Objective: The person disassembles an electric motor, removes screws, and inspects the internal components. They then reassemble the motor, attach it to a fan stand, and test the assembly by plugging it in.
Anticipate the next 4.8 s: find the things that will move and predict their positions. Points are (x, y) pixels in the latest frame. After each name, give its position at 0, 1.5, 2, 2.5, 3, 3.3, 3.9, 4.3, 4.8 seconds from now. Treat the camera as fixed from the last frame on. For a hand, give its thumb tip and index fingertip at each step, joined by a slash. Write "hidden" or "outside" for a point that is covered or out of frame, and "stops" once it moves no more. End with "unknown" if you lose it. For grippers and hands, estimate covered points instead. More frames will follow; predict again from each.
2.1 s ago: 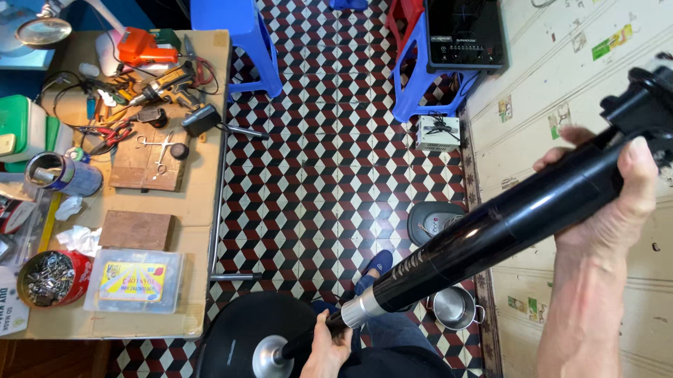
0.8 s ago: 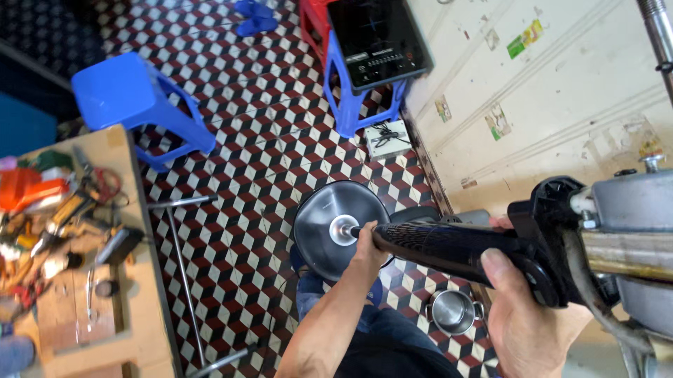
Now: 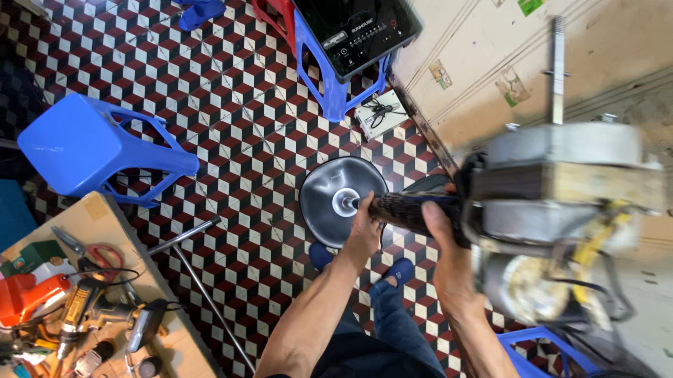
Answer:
black pedestal fan stand with exposed motor: (431, 213) (290, 201) stops
small grey fan body with base: (429, 186) (429, 186) (455, 204) (458, 213) (477, 243) (476, 240) (480, 242) (484, 245) (486, 242)
left hand: (370, 193)/(380, 198) (383, 210)/(348, 200) (429, 249)/(404, 236) (442, 255)/(418, 247) (433, 265)/(409, 253) (429, 270)/(405, 259) (401, 272)/(378, 264) (406, 260)/(380, 254) (380, 234)/(351, 229)
right hand: (432, 209)/(446, 192) (474, 234)/(481, 231) (497, 190)/(500, 200) (496, 197)/(511, 213) (516, 236)/(531, 256) (514, 235)/(536, 259) (505, 236)/(544, 257) (503, 240)/(543, 255) (444, 224)/(462, 211)

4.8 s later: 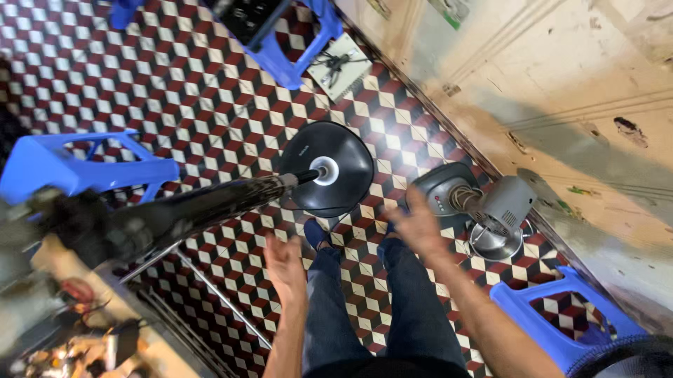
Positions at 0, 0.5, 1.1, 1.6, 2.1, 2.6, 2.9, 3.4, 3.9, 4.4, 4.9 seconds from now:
black pedestal fan stand with exposed motor: (200, 210) (209, 195) (273, 127) (346, 97) (397, 81) (385, 74) (366, 79) (362, 75) stops
black power cord: hidden hidden hidden hidden hidden (411, 174) (406, 183) (488, 217) (402, 164) outside (334, 27)
left hand: (296, 240)/(271, 235) (210, 209)/(226, 188) (299, 170)/(281, 143) (373, 133)/(362, 110) (397, 176)/(355, 143) (427, 226)/(415, 226) (413, 245)/(413, 223) outside/(597, 301) outside (286, 124)/(332, 62) (257, 107)/(291, 111)
right hand: (385, 208)/(411, 186) (150, 256)/(166, 173) (230, 196)/(226, 137) (326, 126)/(334, 53) (393, 126)/(391, 84) (366, 127)/(376, 92) (364, 143)/(387, 74) (392, 375)/(367, 330) unknown

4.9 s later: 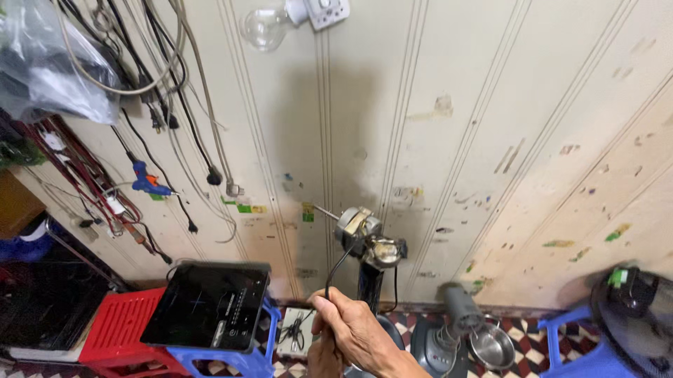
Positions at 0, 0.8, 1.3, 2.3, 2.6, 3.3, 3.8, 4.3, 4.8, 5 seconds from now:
black pedestal fan stand with exposed motor: (370, 268) (370, 268) (370, 268) (370, 268) (370, 268) (370, 268) (367, 265) (365, 265) (356, 265) (356, 265)
black power cord: (336, 271) (337, 329) (330, 328) (400, 203) (398, 260) (379, 279) (392, 288) (392, 304) (375, 318) (373, 316)
left hand: (326, 331)/(338, 325) (332, 348)/(341, 357) (336, 292)/(343, 298) (365, 209)/(384, 214) (357, 212)/(379, 229) (340, 244)/(348, 237) (352, 262)/(362, 256) (351, 270)/(360, 268) (310, 307)/(308, 339) (318, 299)/(326, 316)
right hand: (322, 302)/(318, 311) (332, 299)/(341, 301) (333, 349)/(320, 349) (381, 261)/(375, 269) (350, 327)/(350, 325) (328, 328)/(337, 323) (354, 313)/(356, 310) (339, 345)/(339, 344) (328, 312)/(320, 314) (328, 299)/(323, 306)

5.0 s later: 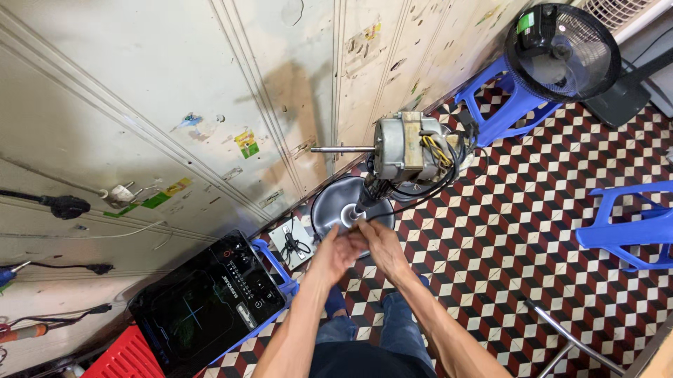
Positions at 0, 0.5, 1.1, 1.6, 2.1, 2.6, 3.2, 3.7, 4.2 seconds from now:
black power cord: (410, 205) (365, 143) (450, 53) (558, 152) (450, 225) (402, 219) (427, 177) (433, 152) (475, 146)
left hand: (336, 225)/(355, 233) (332, 116)/(340, 120) (492, 21)/(465, 56) (557, 173)/(557, 147) (445, 268)/(448, 237) (347, 243)/(366, 246) (368, 111)/(372, 113) (454, 97)/(446, 100) (458, 121)/(455, 117)
right hand: (362, 223)/(356, 232) (472, 218)/(461, 208) (454, 206)/(436, 205) (567, 125)/(552, 99) (470, 308)/(450, 280) (382, 269)/(371, 260) (501, 180)/(485, 174) (500, 86)/(506, 36) (515, 158)/(513, 164)

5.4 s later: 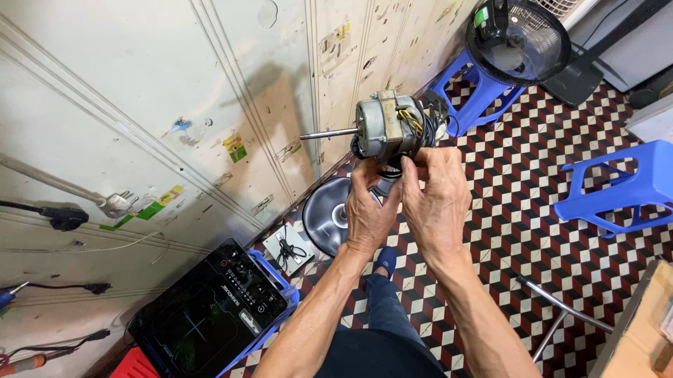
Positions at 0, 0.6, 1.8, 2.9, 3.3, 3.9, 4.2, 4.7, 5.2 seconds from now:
black power cord: (415, 142) (419, 145) (409, 155) (368, 140) hidden hidden hidden hidden hidden
left hand: (403, 182)/(377, 160) (401, 175)/(401, 159) (395, 178)/(394, 165) (377, 231)/(375, 228) (470, 214)/(466, 232) (630, 312)/(607, 321) (672, 317)/(651, 324) (670, 333)/(644, 335) outside
right hand: (407, 162)/(417, 159) (426, 175)/(426, 157) (421, 195)/(398, 186) (416, 236)/(408, 231) (582, 268)/(548, 269) outside/(631, 375) outside outside outside

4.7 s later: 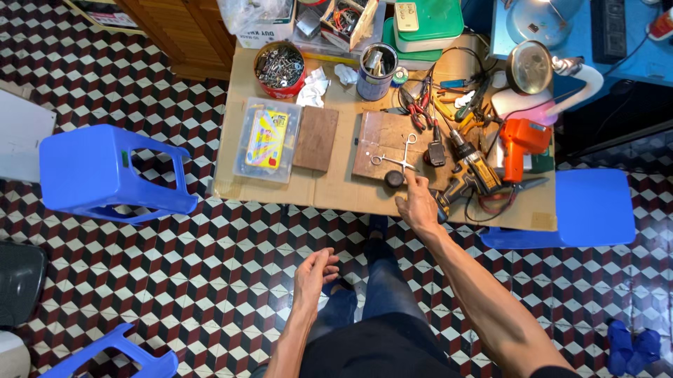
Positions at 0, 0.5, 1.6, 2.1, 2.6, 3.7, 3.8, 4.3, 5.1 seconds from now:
round black plastic knob: (394, 178) (394, 175) (426, 154) (414, 155) (411, 157) (396, 152) (390, 152) (364, 145) (375, 163)
left hand: (323, 252)/(332, 251) (384, 173)/(384, 174) (393, 135)/(392, 125) (371, 146)/(359, 137) (372, 158)/(355, 149) (341, 116)/(343, 116) (330, 116)/(334, 117) (321, 102)/(327, 106) (337, 118)/(337, 115)
right hand: (397, 199)/(405, 176) (398, 182)/(397, 162) (425, 149)/(433, 142) (414, 150)/(420, 144) (410, 151)/(416, 145) (390, 146)/(399, 143) (384, 144)/(392, 145) (359, 134)/(365, 138) (371, 149)/(378, 157)

